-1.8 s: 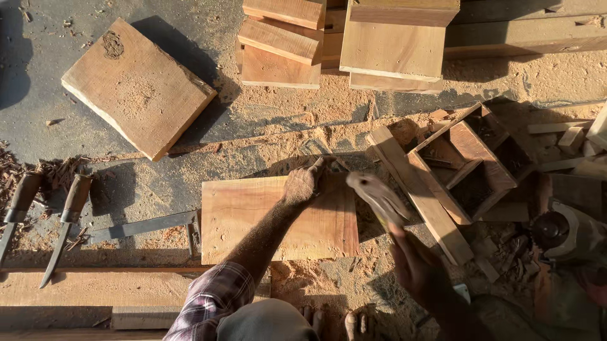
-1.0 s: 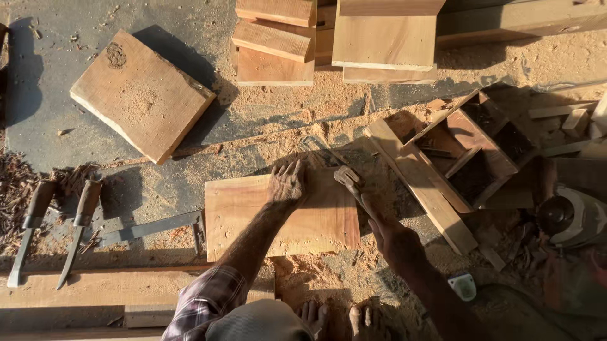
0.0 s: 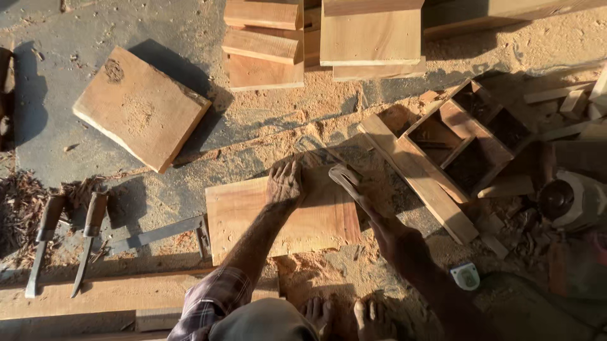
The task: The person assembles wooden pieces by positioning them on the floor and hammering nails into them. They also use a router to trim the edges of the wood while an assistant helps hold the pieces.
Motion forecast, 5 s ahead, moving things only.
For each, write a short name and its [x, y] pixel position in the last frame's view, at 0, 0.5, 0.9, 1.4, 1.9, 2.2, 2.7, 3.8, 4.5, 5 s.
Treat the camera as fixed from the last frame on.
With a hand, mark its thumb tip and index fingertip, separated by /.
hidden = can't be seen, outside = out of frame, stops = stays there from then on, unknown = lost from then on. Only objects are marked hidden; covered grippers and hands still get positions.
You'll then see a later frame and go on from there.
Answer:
claw hammer: [355, 191] [347, 171] [356, 168] [377, 231] [433, 236] [433, 236] [433, 236] [399, 228] [418, 193] [370, 184]
light wooden board with legs (low stool): [283, 216] [281, 218] [270, 222] [237, 231] [269, 248] [271, 242] [282, 185] [289, 194] stops
left hand: [297, 182]/[294, 167] [296, 182]/[293, 165] [291, 179]/[290, 167] [263, 193]/[251, 187] [206, 187]/[215, 192] [199, 183]/[228, 191] [308, 135]/[289, 138] [345, 199]/[346, 198] [343, 183]/[348, 179] [343, 183]/[346, 175]
right hand: [371, 228]/[368, 201] [365, 217]/[359, 190] [374, 224]/[373, 197] [379, 255]/[380, 238] [344, 285]/[335, 298] [415, 231]/[415, 236] [456, 171]/[463, 162] [380, 242]/[387, 232] [414, 242]/[426, 210] [386, 228]/[384, 199]

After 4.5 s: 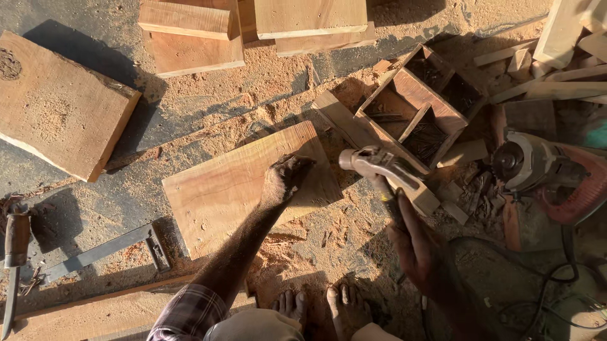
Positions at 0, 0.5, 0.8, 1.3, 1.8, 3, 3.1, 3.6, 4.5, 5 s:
claw hammer: [387, 189] [331, 179] [329, 187] [334, 183] [341, 166] [381, 201] [338, 187] [345, 163] [364, 195] [337, 191]
light wooden board with legs (low stool): [249, 189] [249, 189] [249, 189] [253, 192] [247, 189] [257, 181] [260, 183] [267, 185] [264, 185] [257, 186]
left hand: [308, 166]/[312, 160] [307, 165]/[310, 157] [308, 168]/[311, 161] [300, 211]/[284, 176] [279, 207]/[279, 181] [282, 207]/[287, 173] [284, 206]/[288, 172] [284, 210]/[295, 177] [280, 218]/[290, 185] [281, 216]/[284, 184]
right hand: [388, 229]/[397, 194] [357, 216]/[351, 185] [356, 222]/[351, 192] [362, 208]/[362, 192] [364, 219]/[370, 214] [368, 220]/[365, 195] [361, 218]/[355, 189] [374, 219]/[373, 193] [366, 234]/[359, 206] [366, 226]/[360, 194]

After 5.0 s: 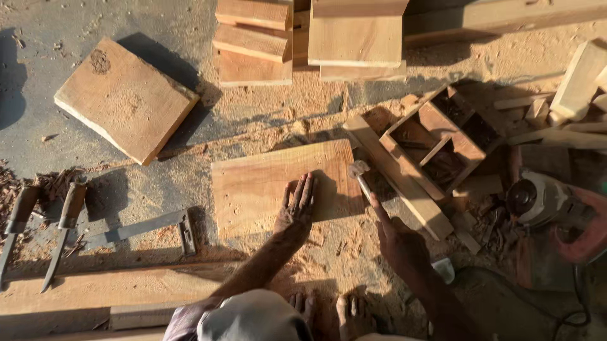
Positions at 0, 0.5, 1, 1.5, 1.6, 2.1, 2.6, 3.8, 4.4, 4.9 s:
claw hammer: [364, 186] [370, 182] [392, 247] [396, 297] stops
light wooden board with legs (low stool): [286, 189] [291, 191] [287, 185] [275, 190] [271, 188] [76, 98] [122, 77] stops
reddish wooden board: [254, 34] [254, 34] [254, 34] [254, 34] [254, 34] [254, 34] [254, 34] [261, 192] stops
short wooden block: [250, 44] [250, 44] [250, 44] [250, 44] [250, 44] [250, 44] [250, 44] [232, 185] [349, 209] [361, 205]
short wooden block: [252, 13] [252, 13] [252, 13] [252, 13] [252, 13] [252, 13] [252, 13] [271, 188] [380, 191] [384, 199]
left hand: [306, 213]/[315, 183] [307, 218]/[321, 189] [281, 238]/[253, 196] [248, 221]/[253, 196] [234, 212]/[243, 187] [84, 125]/[70, 97] [241, 70]/[250, 77] [253, 202]/[223, 180] [252, 230]/[261, 211] [302, 297]/[305, 282]
right hand: [384, 224]/[383, 194] [394, 233]/[394, 210] [391, 258]/[397, 236] [404, 261]/[404, 239] [421, 256]/[421, 234] [419, 162]/[422, 156] [390, 152]/[397, 151] [319, 254]/[328, 233] [358, 216]/[370, 194] [365, 241]/[384, 213]

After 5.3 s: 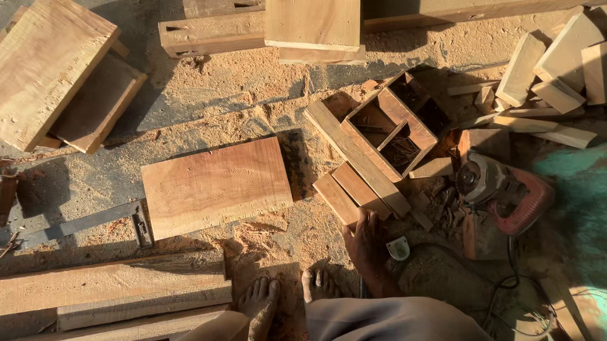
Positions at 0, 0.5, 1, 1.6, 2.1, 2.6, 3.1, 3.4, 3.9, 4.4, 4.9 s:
reddish wooden board: [216, 188] [216, 188] [224, 182] [113, 218] [199, 207] [232, 214] [235, 201] [234, 197] [231, 201] [232, 201] [246, 190]
short wooden block: [337, 200] [338, 197] [338, 185] [299, 178] [296, 172] [295, 169] hidden hidden hidden hidden [298, 164]
left hand: [278, 283]/[278, 273] [255, 157]/[247, 134] [256, 164]/[230, 140] [138, 160]/[132, 171] [198, 152]/[193, 167] [205, 161]/[209, 178] [221, 135]/[219, 135] [222, 131]/[224, 136] [218, 136]/[218, 142] [219, 139]/[218, 143] [225, 135]/[225, 139]
right hand: [347, 229]/[362, 209] [350, 219]/[344, 215] [354, 207]/[358, 206] [323, 208]/[340, 176] [327, 198]/[332, 186] [308, 182]/[300, 162] [296, 185]/[300, 183] [291, 191]/[299, 186] [289, 185]/[299, 180] [298, 181]/[298, 174] [304, 171]/[302, 163]

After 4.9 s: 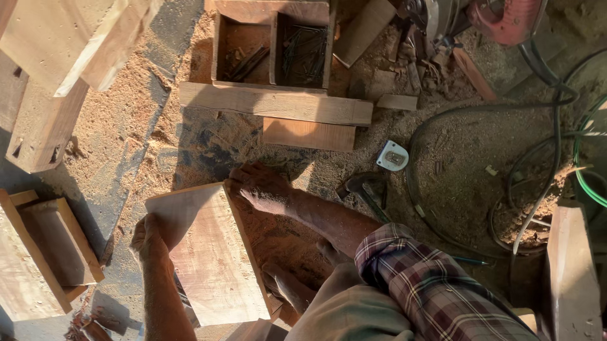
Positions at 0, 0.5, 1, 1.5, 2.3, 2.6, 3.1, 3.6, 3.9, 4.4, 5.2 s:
reddish wooden board: [207, 254] [210, 249] [173, 274] [173, 274] [173, 274] [173, 274] [173, 274] [173, 274] [173, 274] [173, 274] [183, 304]
short wooden block: [230, 187] [229, 188] [228, 176] [255, 175] [287, 157] [322, 160] [312, 163] [312, 161] [311, 157] [304, 168] [304, 168]
short wooden block: [308, 134] [308, 134] [308, 134] [308, 134] [308, 134] [308, 134] [309, 140] [310, 138] [311, 137] [314, 139] [301, 145]
left hand: [149, 216]/[155, 216] [148, 217]/[157, 216] [129, 246]/[101, 254] [273, 187]/[256, 156] [301, 168]/[296, 141] [304, 159]/[274, 137] [273, 153]/[269, 152] [275, 151]/[271, 151] [276, 150]/[271, 151] [288, 160]/[276, 143] [151, 239]/[125, 254]
right hand: [240, 190]/[230, 186] [241, 189]/[233, 187] [263, 186]/[269, 182] [362, 128]/[362, 116] [380, 140]/[383, 128] [366, 173]/[371, 156] [356, 173]/[360, 164] [356, 173]/[361, 161] [356, 171]/[359, 161] [391, 135]/[396, 116] [327, 183]/[318, 150]

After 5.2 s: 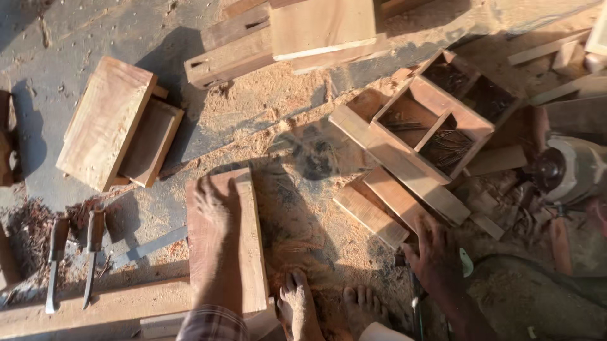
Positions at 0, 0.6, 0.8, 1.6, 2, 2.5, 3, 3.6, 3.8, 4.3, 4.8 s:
reddish wooden board: [228, 242] [217, 240] [214, 256] [213, 269] [254, 246] [259, 242] [254, 243] [251, 237] [253, 238] [251, 230] [251, 230]
short wooden block: [370, 216] [331, 201] [287, 200] [279, 202] [303, 191] hidden hidden [285, 191] [286, 192] [298, 186] [328, 150]
short wooden block: [398, 199] [379, 204] [373, 205] stops
left hand: [237, 177]/[212, 172] [171, 191]/[183, 197] [163, 197]/[176, 201] [151, 208]/[168, 222] [219, 182]/[226, 184] [227, 180]/[229, 186] [237, 185]/[229, 184] [233, 187]/[226, 185] [233, 187]/[228, 187] [255, 187]/[232, 169] [332, 165]/[330, 149]
right hand: [408, 243]/[423, 214] [338, 209]/[335, 202] [292, 200]/[302, 195] [290, 202]/[289, 191] [296, 191]/[297, 181] [305, 187]/[303, 180] [305, 189]/[305, 184] [317, 201]/[320, 183] [318, 204]/[321, 186] [338, 197]/[343, 187] [483, 151]/[508, 154]

